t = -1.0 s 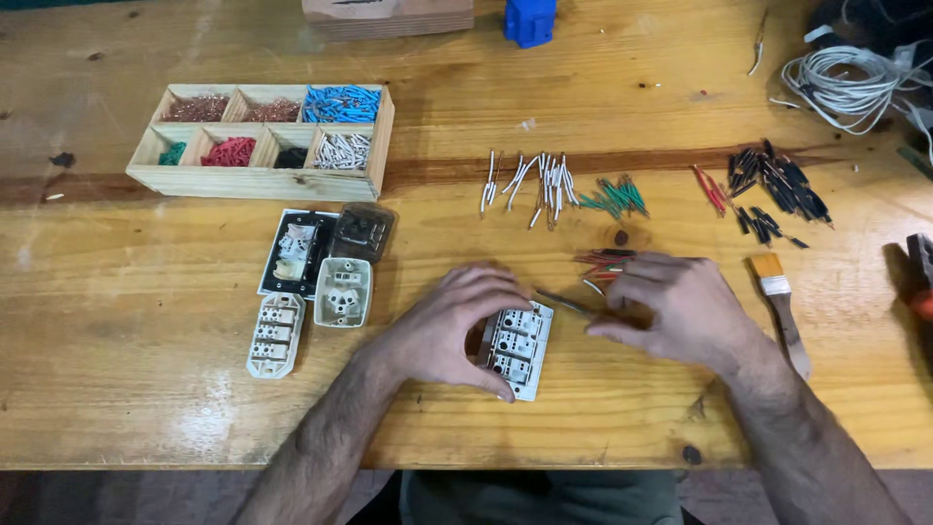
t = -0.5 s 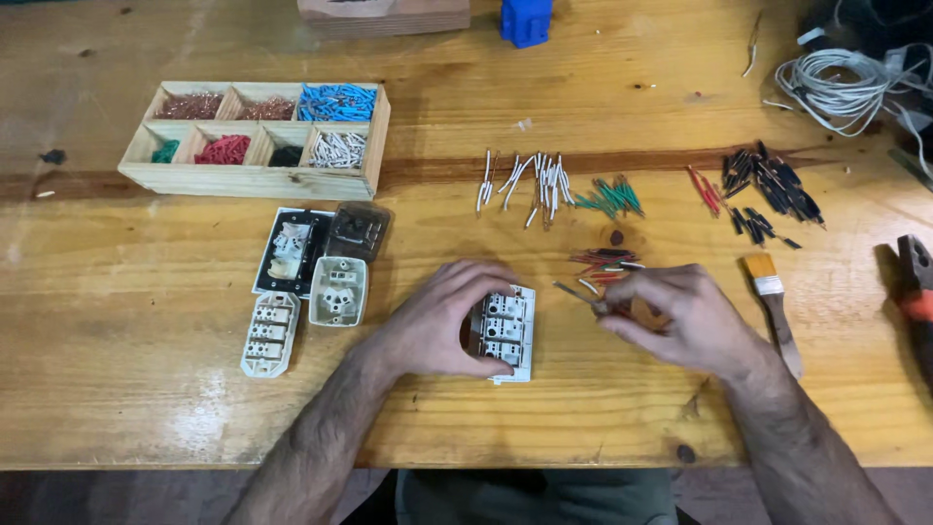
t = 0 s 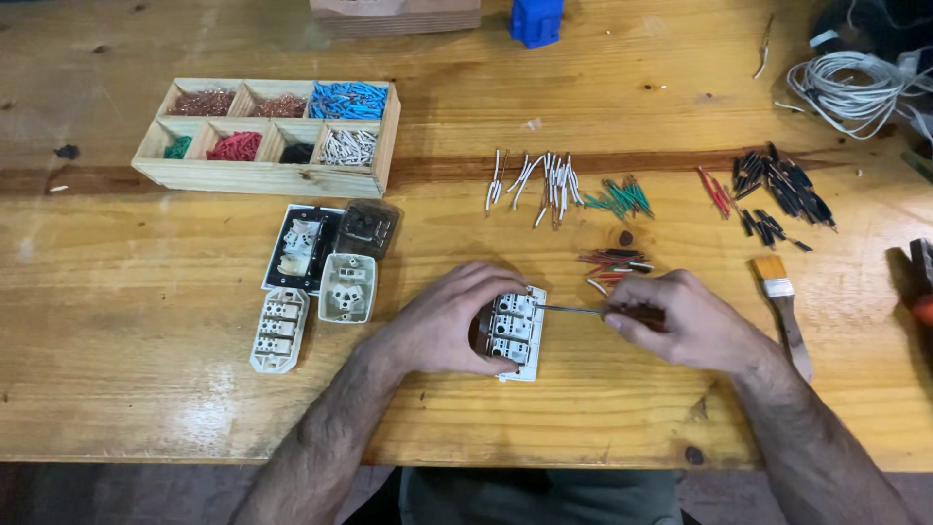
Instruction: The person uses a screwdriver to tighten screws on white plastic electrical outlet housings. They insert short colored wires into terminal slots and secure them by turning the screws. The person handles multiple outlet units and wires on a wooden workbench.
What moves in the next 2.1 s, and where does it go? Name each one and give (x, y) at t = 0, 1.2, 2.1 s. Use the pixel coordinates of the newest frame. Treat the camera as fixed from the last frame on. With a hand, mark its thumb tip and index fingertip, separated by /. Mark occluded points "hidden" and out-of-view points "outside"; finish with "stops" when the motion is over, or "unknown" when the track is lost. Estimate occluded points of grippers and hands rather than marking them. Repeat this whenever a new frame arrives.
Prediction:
white triple outlet housing: (515, 331) (521, 324) (508, 303)
left hand: (517, 374)/(526, 288) (526, 371)/(535, 289) (516, 344)/(520, 265)
right hand: (611, 326)/(608, 318) (601, 308)/(605, 312) (597, 312)/(592, 306)

